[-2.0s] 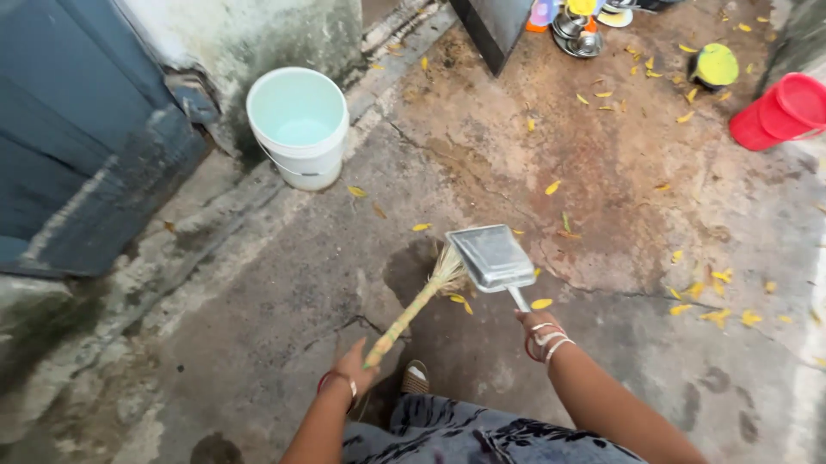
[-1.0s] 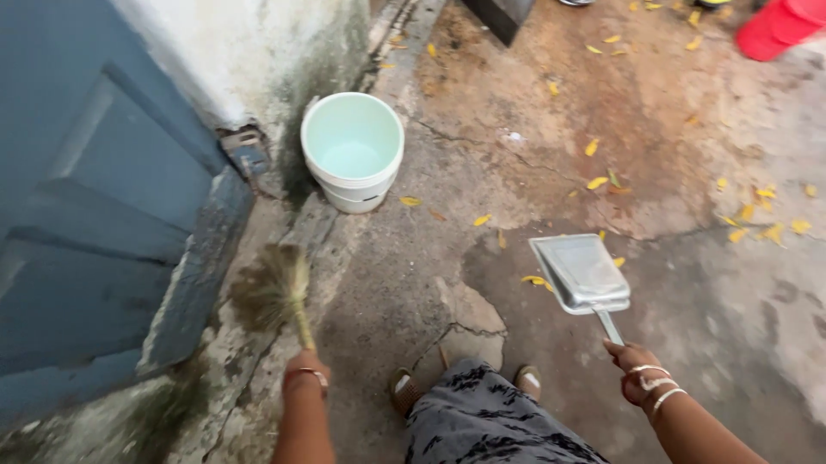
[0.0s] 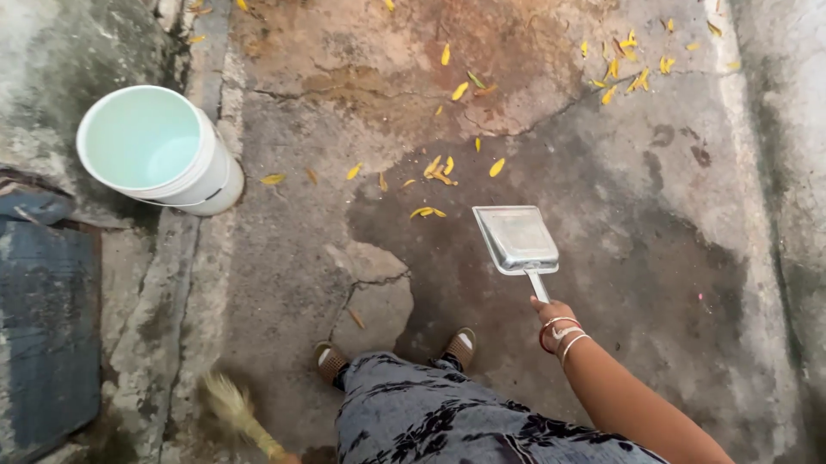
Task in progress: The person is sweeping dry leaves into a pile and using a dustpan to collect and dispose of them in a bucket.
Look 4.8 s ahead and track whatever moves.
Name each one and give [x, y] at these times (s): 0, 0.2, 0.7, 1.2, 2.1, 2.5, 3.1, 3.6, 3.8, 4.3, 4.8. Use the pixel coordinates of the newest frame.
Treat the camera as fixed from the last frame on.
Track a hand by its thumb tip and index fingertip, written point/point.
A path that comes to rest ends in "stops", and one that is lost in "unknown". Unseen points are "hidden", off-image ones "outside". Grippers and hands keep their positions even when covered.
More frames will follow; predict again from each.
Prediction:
straw hand broom: [248, 423] [322, 393] [448, 193] [250, 264] [382, 109] [355, 220] [507, 54] [460, 183] [554, 108] [428, 69] [350, 72]
metal dustpan: [518, 241] [555, 240] [598, 226] [555, 170] [568, 137] [590, 125] [619, 142] [621, 161] [635, 173] [609, 118] [544, 74]
dry yellow leaves: [436, 174] [436, 174] [480, 148] [466, 144] [466, 144] [466, 144] [546, 63] [577, 36] [577, 37] outside outside
left hand: [358, 452]/[348, 443] [406, 385]/[400, 384] [425, 258]/[412, 247] [293, 286]/[287, 293] [354, 204]/[349, 203] [396, 250]/[390, 257] [487, 129]/[472, 121] [494, 199]/[492, 201] [561, 130]/[556, 129] [419, 151]/[405, 147] [383, 110]/[378, 115]
right hand: [533, 297]/[540, 305] [569, 300]/[575, 307] [601, 283]/[603, 294] [551, 220]/[551, 233] [562, 185]/[560, 198] [596, 171]/[598, 185] [618, 188]/[620, 202] [619, 206]/[618, 219] [631, 215]/[631, 229] [605, 157]/[604, 172] [546, 113]/[546, 131]

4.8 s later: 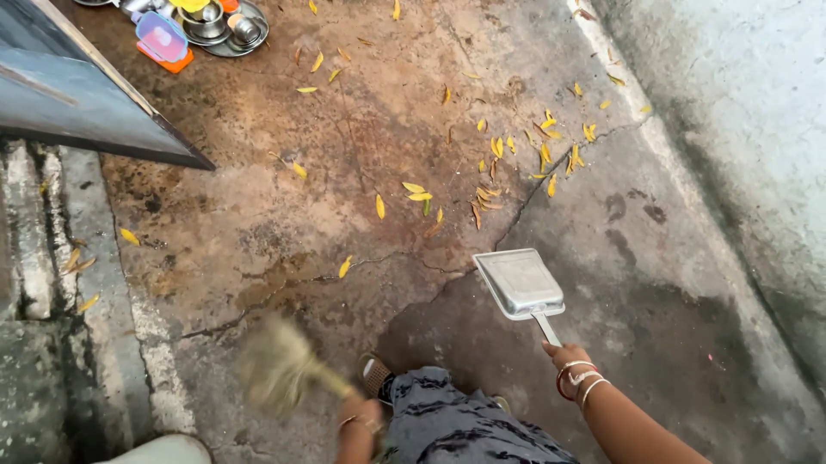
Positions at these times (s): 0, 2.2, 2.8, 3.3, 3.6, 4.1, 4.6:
straw hand broom: [310, 369] outside [53, 217] outside [3, 220] outside outside
metal dustpan: [520, 284] outside outside outside [179, 60] [193, 71] [190, 58]
blue-grey wooden plank door: [75, 90] outside outside outside stops
left hand: [366, 406]/[360, 405] [70, 351]/[69, 341] [21, 303]/[11, 288] outside [5, 278]/[9, 271] outside outside
right hand: [544, 342]/[549, 354] outside outside outside [190, 103]/[190, 100] [212, 117]/[220, 116] [209, 119]/[219, 117]

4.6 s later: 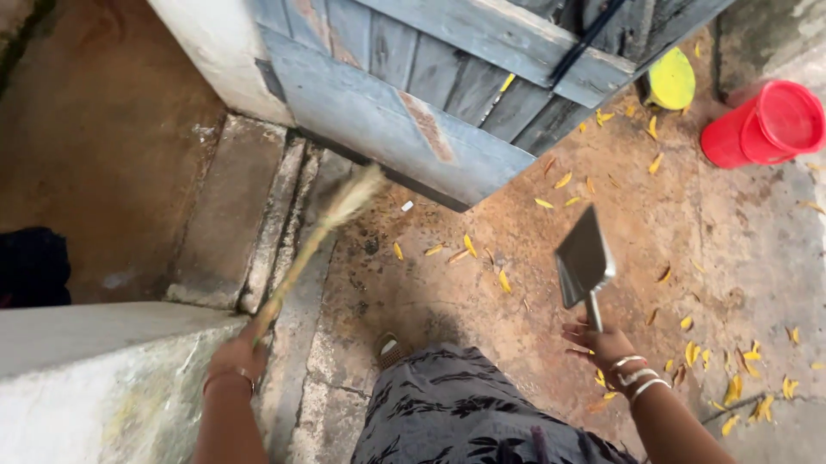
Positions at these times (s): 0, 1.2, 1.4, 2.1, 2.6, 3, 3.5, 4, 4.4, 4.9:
straw hand broom: [312, 242] [364, 297] [371, 305] [659, 316] [576, 205] [642, 177] [706, 196] [688, 239] [759, 271] [690, 454]
metal dustpan: [585, 256] [620, 327] [634, 337] [709, 368] [704, 336] [720, 297] [725, 302] [728, 346] [750, 412] outside
right hand: [580, 331]/[577, 319] [641, 400]/[640, 391] [653, 409]/[650, 401] [712, 427]/[707, 423] [711, 394]/[705, 392] [717, 349]/[709, 348] [719, 344]/[714, 345] [703, 376]/[696, 376] [704, 421]/[695, 420] outside

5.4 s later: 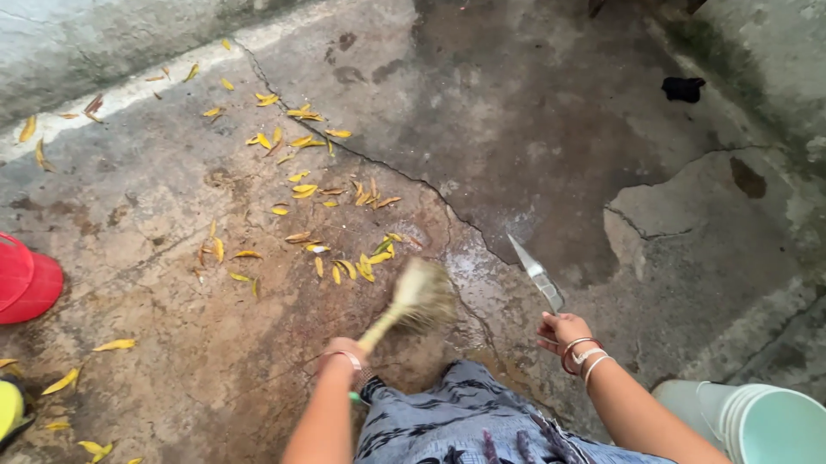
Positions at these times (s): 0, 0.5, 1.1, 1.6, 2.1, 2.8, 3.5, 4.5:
straw hand broom: [395, 313] [226, 254] [445, 302] [269, 213] [338, 285] [179, 255] [384, 275] [370, 255]
metal dustpan: [534, 271] [443, 255] [494, 281] [482, 282] [444, 249] [450, 269] [480, 278] [459, 228]
dry yellow leaves: [314, 204] [234, 195] [228, 170] [216, 168] [169, 173] [159, 172] [191, 187] [191, 187]
left hand: [368, 352]/[359, 352] [261, 327]/[250, 317] [418, 325]/[416, 316] [278, 264]/[269, 259] [304, 372]/[297, 352] [222, 314]/[211, 316] [358, 317]/[356, 305] [343, 298]/[339, 288]
right hand: [544, 314]/[547, 320] [466, 303]/[470, 309] [499, 327]/[501, 333] [493, 328]/[495, 333] [461, 292]/[465, 297] [467, 311]/[470, 315] [491, 328]/[492, 333] [476, 271]/[479, 275]

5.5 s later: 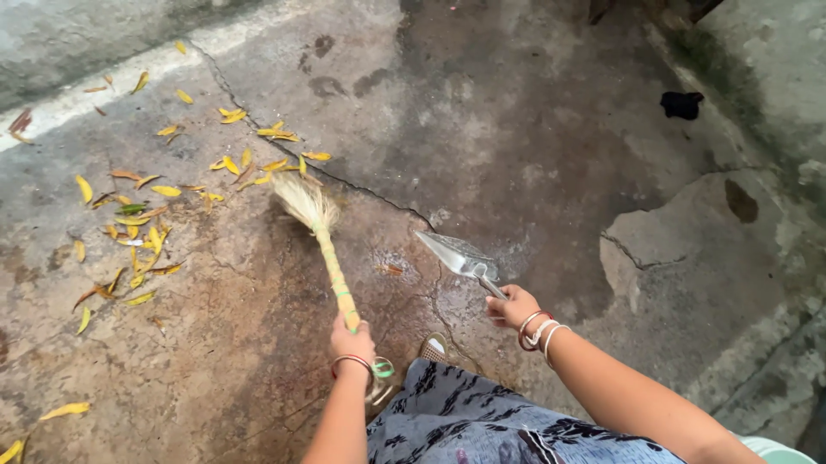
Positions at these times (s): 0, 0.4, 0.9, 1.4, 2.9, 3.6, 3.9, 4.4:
straw hand broom: [325, 247] [392, 320] [360, 273] [391, 344] [197, 152] [325, 132] [276, 104] [79, 59]
metal dustpan: [458, 256] [461, 253] [477, 279] [469, 321] [429, 165] [383, 104] [382, 88] [360, 27]
dry yellow leaves: [148, 222] [148, 222] [148, 222] [148, 222] [148, 222] [148, 222] [148, 222] [27, 80]
left hand: [363, 325]/[344, 315] [363, 417]/[349, 390] [378, 355]/[357, 340] [374, 411]/[359, 391] [202, 205]/[193, 206] [309, 185]/[306, 175] [255, 145]/[257, 147] [166, 113]/[145, 115]
right hand: [488, 299]/[493, 298] [486, 294]/[491, 291] [501, 323]/[505, 321] [489, 362]/[491, 362] [433, 205]/[435, 210] [396, 144]/[396, 150] [397, 117]/[400, 123] [377, 53]/[381, 61]

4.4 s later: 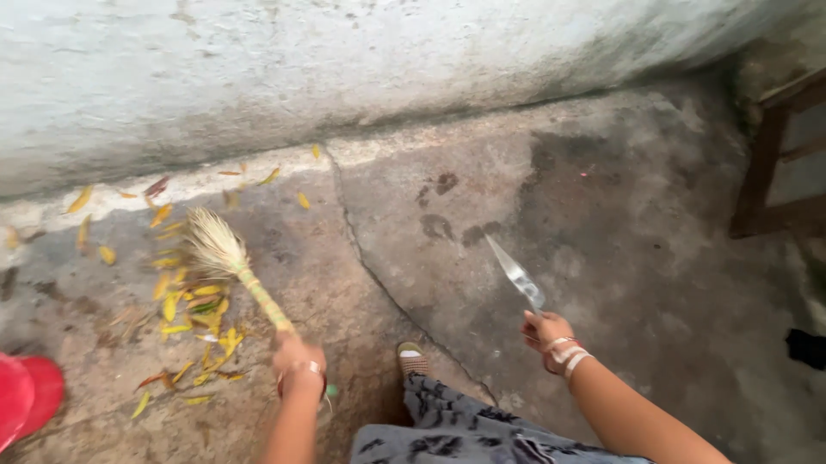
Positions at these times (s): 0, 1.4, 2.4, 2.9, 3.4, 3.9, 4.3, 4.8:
straw hand broom: [246, 277] outside outside outside outside outside outside outside
metal dustpan: [515, 272] [267, 311] outside outside outside outside outside outside
left hand: [307, 348]/[286, 341] outside outside outside outside outside outside outside
right hand: [527, 312]/[527, 316] [307, 321]/[314, 323] outside outside outside outside outside outside

